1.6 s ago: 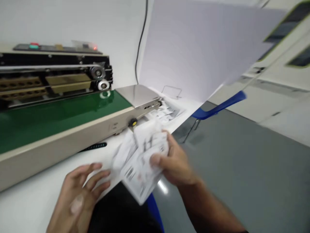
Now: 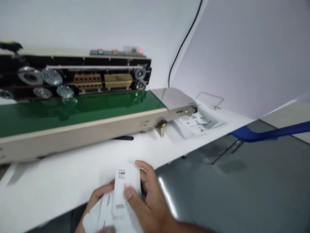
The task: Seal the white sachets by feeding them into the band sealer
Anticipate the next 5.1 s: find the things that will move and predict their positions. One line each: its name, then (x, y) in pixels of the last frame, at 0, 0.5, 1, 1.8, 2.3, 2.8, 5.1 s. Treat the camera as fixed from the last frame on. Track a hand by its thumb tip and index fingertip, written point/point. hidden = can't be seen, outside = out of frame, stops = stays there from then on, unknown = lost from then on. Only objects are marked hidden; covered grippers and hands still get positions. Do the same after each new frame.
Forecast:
stack of white sachets: (112, 212) (106, 209) (100, 205) (103, 195) (95, 193) (87, 191) (94, 208)
white sachet: (126, 188) (135, 117) (139, 82) (113, 82) stops
white sachet: hidden hidden hidden (139, 133) (155, 80) outside outside

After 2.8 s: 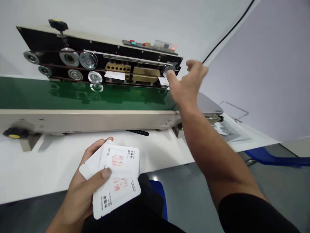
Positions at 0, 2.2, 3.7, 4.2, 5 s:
stack of white sachets: (114, 178) (119, 195) (112, 180) (106, 157) (108, 158)
white sachet: hidden hidden hidden (121, 165) (163, 116)
left hand: (112, 159)/(104, 141) (117, 177)/(111, 158) (110, 163)/(100, 150) (98, 152)/(92, 146) (99, 144)/(95, 144)
right hand: (168, 77)/(184, 67) (122, 183)/(127, 149) (175, 82)/(189, 75) (125, 154)/(134, 137) unknown

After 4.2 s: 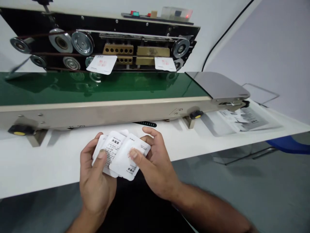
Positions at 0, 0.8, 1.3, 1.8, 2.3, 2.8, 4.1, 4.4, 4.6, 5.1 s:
stack of white sachets: (112, 153) (116, 153) (117, 157) (119, 160) (123, 154) (127, 155) hidden hidden (119, 159) (133, 160)
white sachet: (130, 157) (173, 105) (200, 72) (176, 67) (103, 65) stops
white sachet: hidden hidden hidden hidden (125, 150) (130, 156) (188, 62) (175, 45) stops
left hand: (104, 148)/(98, 141) (104, 139)/(102, 138) unknown

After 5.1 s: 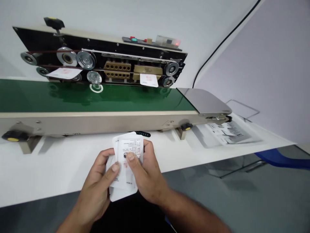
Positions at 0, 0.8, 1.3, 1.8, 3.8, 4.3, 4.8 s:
stack of white sachets: (124, 170) hidden hidden (117, 165) hidden hidden (126, 175)
white sachet: (130, 159) (193, 122) (198, 78) (173, 77) (119, 72) stops
white sachet: hidden hidden hidden hidden (138, 149) (197, 82) (173, 81)
right hand: (131, 152)/(134, 143) (180, 127)/(184, 129) (198, 76)/(198, 77) (176, 71)/(185, 66) (142, 158)/(149, 137) (203, 86)/(217, 73) (181, 79)/(187, 74)

